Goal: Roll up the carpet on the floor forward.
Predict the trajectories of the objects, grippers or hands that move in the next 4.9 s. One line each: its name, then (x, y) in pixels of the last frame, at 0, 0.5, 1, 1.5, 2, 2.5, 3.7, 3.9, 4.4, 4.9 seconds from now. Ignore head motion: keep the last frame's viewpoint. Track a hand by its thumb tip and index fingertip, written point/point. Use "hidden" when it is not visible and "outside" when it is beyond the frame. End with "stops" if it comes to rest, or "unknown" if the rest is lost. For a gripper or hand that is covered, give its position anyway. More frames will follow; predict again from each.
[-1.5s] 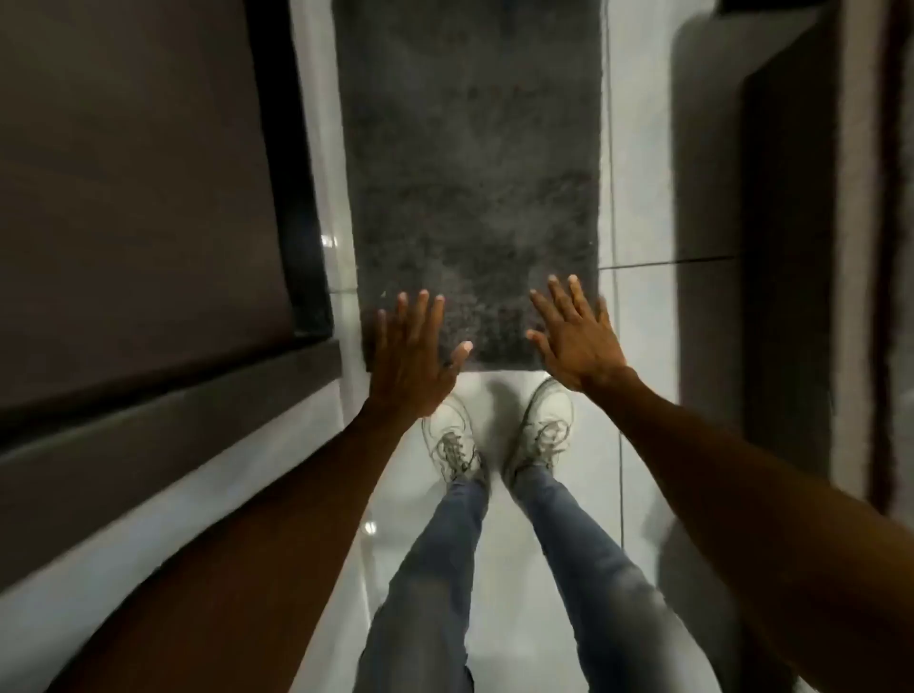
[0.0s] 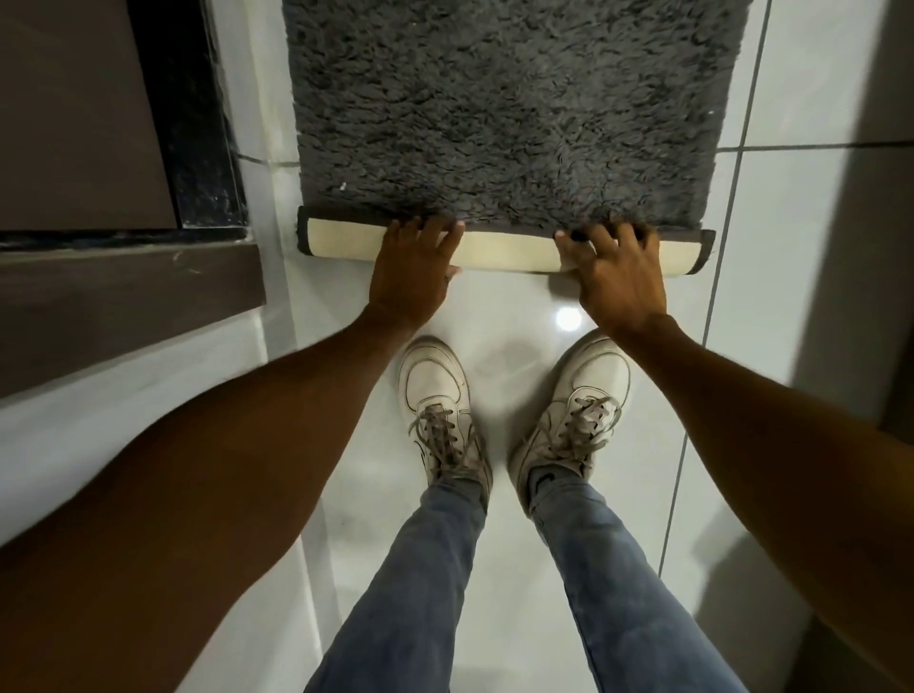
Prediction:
gray shaggy carpet with cream backing: (508, 143) (512, 91) (516, 94) (524, 77) (530, 84) (529, 91) (538, 95) (538, 99) (546, 109) (545, 89)
left hand: (454, 270)/(453, 222) (454, 203)/(450, 189) (487, 235)/(474, 174) (485, 235)/(485, 186) (494, 226)/(493, 188) (500, 226)/(496, 157) (524, 187)/(515, 107) (512, 181)/(512, 118) (524, 204)/(521, 142) (522, 189)/(520, 73)
right hand: (587, 270)/(569, 230) (590, 211)/(596, 192) (536, 236)/(547, 179) (573, 234)/(557, 195) (564, 236)/(566, 195) (543, 206)/(559, 154) (544, 196)/(562, 99) (571, 175)/(563, 110) (585, 193)/(577, 140) (552, 191)/(571, 70)

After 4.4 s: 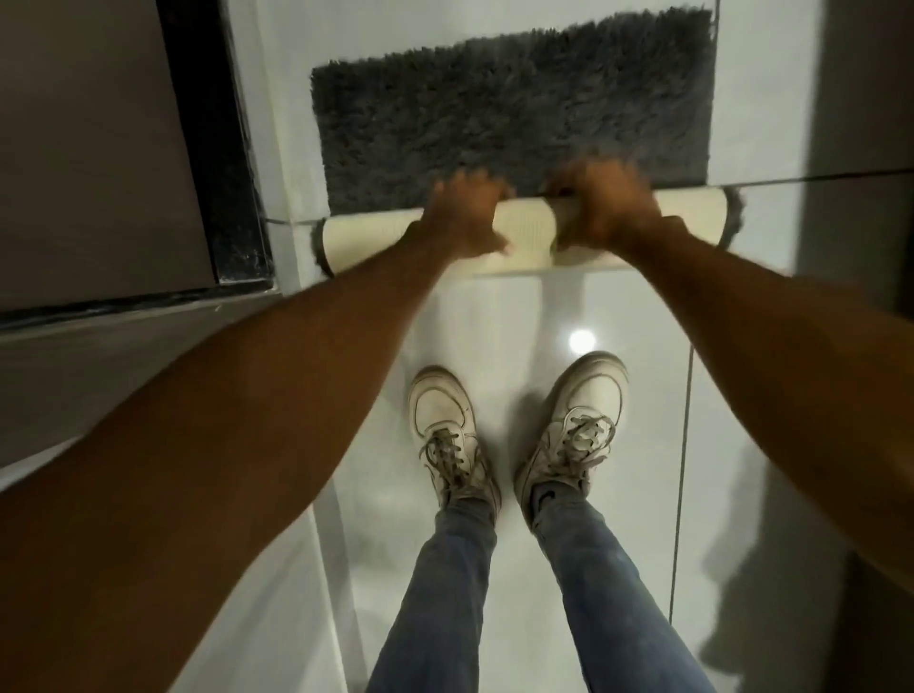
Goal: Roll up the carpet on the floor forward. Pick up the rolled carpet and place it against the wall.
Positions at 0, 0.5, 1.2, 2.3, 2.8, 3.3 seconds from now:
gray shaggy carpet with cream backing: (521, 171) (522, 153) (539, 254) outside hidden hidden
left hand: (508, 250)/(504, 198) (508, 235)/(499, 143) (518, 316)/(516, 224) outside unknown
right hand: (559, 239)/(550, 195) (534, 237)/(542, 138) (568, 301)/(553, 240) outside unknown

